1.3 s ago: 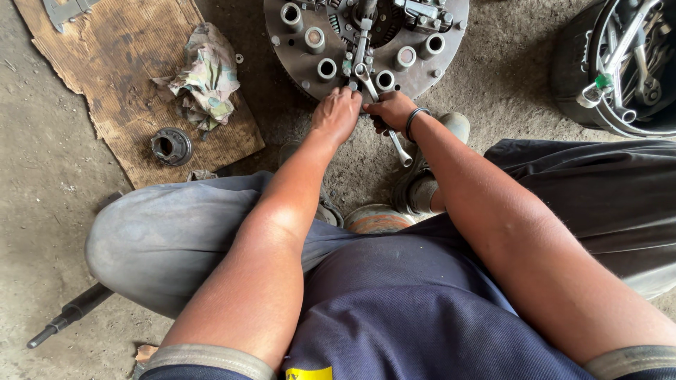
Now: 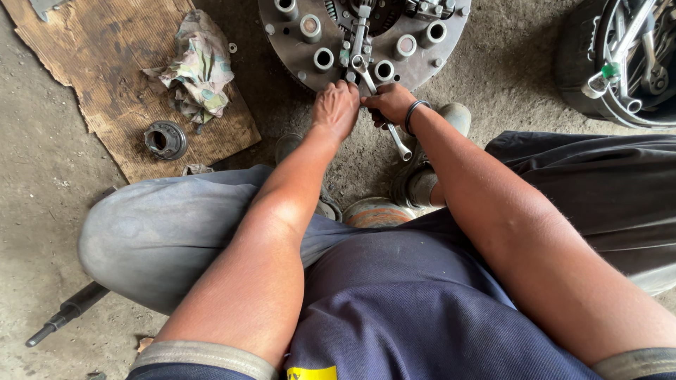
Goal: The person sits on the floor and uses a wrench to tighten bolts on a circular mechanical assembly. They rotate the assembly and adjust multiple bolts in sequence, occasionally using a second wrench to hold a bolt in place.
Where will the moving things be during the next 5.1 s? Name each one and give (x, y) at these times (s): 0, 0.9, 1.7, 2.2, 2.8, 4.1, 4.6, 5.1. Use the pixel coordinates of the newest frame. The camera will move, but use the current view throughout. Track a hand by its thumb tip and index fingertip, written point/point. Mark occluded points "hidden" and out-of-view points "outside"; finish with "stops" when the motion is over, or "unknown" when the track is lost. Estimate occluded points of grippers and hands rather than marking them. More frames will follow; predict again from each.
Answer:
silver double-ended ring wrench: (381, 108) (383, 102) (373, 94) (363, 91) (363, 90) (329, 89) (395, 48) (388, 61)
small steel bolt: hidden hidden hidden hidden hidden hidden (338, 90) (357, 103)
left hand: (340, 99)/(342, 90) (345, 83)/(342, 92) (348, 81)/(346, 82) (351, 90)/(352, 97) (332, 80)/(332, 91) (211, 100)/(214, 102) (333, 84)/(336, 84) (350, 83)/(352, 96)
right hand: (363, 98)/(370, 107) (363, 96)/(373, 104) (353, 99)/(357, 91) (350, 106)/(356, 99) (350, 102)/(356, 101) (315, 97)/(320, 96) (377, 48)/(378, 52) (375, 62)/(376, 61)

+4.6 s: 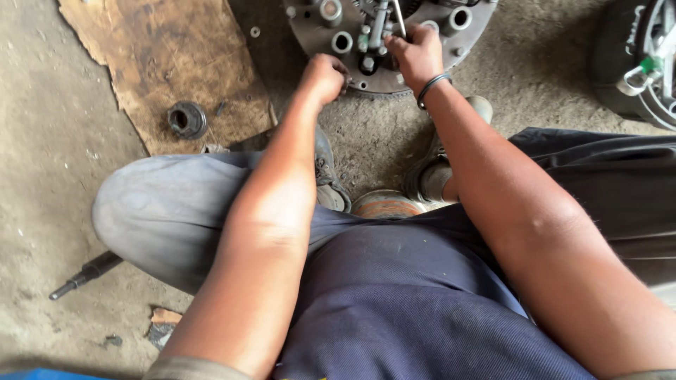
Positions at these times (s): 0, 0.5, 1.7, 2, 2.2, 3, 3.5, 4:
silver double-ended ring wrench: (405, 37) (398, 51) (393, 64) (397, 71) (401, 85) (423, 99) (422, 86) (419, 82)
small steel bolt: (349, 81) (367, 94) (366, 91) (367, 95) (362, 90) (371, 88) (363, 85) hidden
left hand: (343, 76)/(347, 75) (361, 75)/(363, 88) (363, 86)/(357, 74) (355, 81)/(354, 78) (353, 80)/(354, 81) (357, 87)/(353, 83) (352, 80)/(348, 82) (358, 87)/(343, 80)
right hand: (385, 37)/(388, 41) (384, 52)/(386, 50) (381, 71)/(389, 72) (383, 78)/(395, 80) (380, 86)/(397, 93) (390, 90)/(406, 109) (382, 84)/(407, 90) (381, 87)/(419, 83)

